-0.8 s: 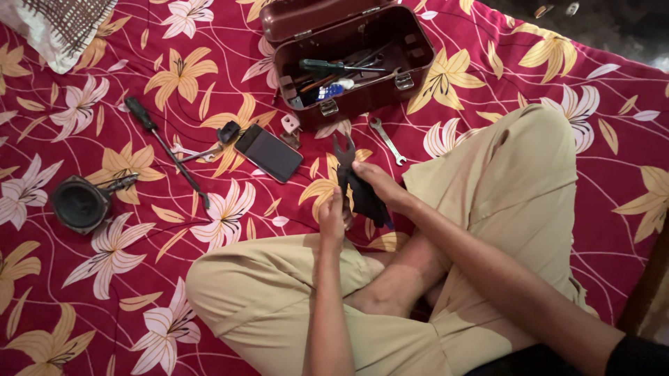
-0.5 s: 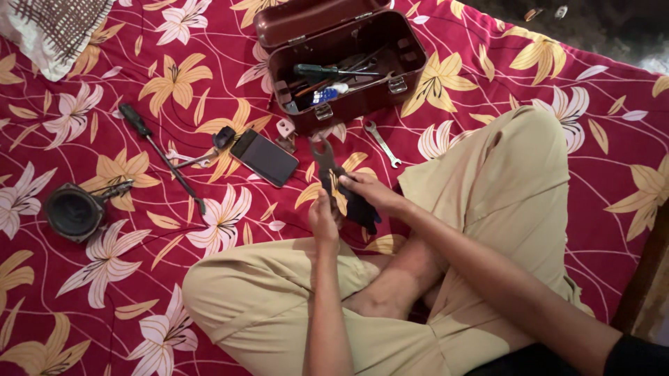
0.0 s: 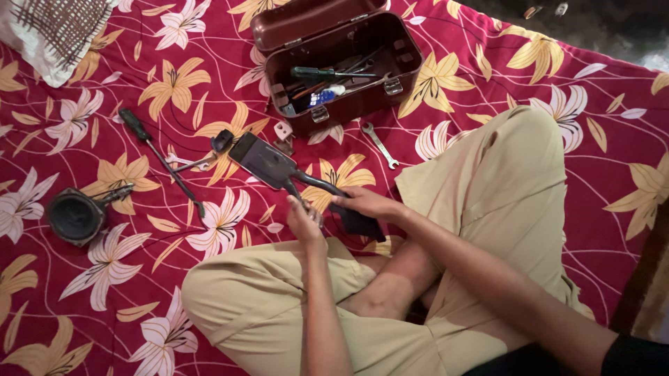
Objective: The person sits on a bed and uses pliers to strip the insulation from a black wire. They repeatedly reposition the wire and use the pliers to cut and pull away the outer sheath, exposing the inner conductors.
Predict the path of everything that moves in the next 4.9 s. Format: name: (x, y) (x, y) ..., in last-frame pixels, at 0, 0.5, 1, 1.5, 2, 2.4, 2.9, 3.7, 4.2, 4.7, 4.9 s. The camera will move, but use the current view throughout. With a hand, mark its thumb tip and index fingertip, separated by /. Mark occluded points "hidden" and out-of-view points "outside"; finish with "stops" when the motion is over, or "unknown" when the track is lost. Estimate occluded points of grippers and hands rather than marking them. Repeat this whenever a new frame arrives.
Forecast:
dark metal pliers: (294, 178) (301, 171) (348, 176) (356, 190) (363, 193) (353, 192) (363, 192) (337, 187) (332, 189) (320, 190) (323, 194)
black cloth: (359, 221) (378, 146) (361, 139) (367, 162) (376, 164) (368, 166) (386, 157) (339, 174) (337, 179) (336, 184) (335, 185)
left hand: (288, 199)/(306, 206) (306, 193)/(317, 206) (349, 198)/(344, 204) (360, 203)/(353, 197) (369, 206)/(359, 203) (354, 202)/(346, 202) (358, 203)/(348, 202) (335, 201)/(337, 208) (330, 202)/(335, 197) (327, 199)/(327, 191) (334, 200)/(329, 192)
right hand: (333, 199)/(341, 207) (388, 144)/(388, 130) (345, 183)/(352, 143) (351, 181)/(353, 164) (354, 166)/(363, 178) (345, 188)/(352, 167) (396, 152)/(389, 128) (351, 170)/(334, 168) (334, 193)/(331, 177) (338, 194)/(338, 179) (341, 197)/(335, 178)

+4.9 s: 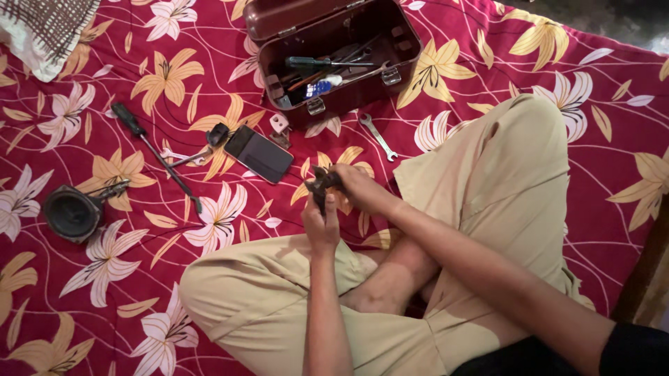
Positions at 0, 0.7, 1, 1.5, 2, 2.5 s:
dark metal pliers: (320, 188) (326, 184) (309, 193) (310, 192) (291, 196) (311, 177)
black cloth: (332, 179) (336, 183) (322, 179) (326, 188) (329, 188) (350, 188)
left hand: (331, 195)/(326, 187) (337, 189)/(330, 186) (316, 198)/(314, 191) (316, 194)/(323, 189) (292, 187)/(302, 195) (325, 185)/(306, 176)
right hand: (338, 191)/(332, 171) (335, 188)/(327, 172) (330, 194)/(323, 175) (331, 198)/(323, 178) (327, 194)/(326, 177) (346, 168)/(345, 165)

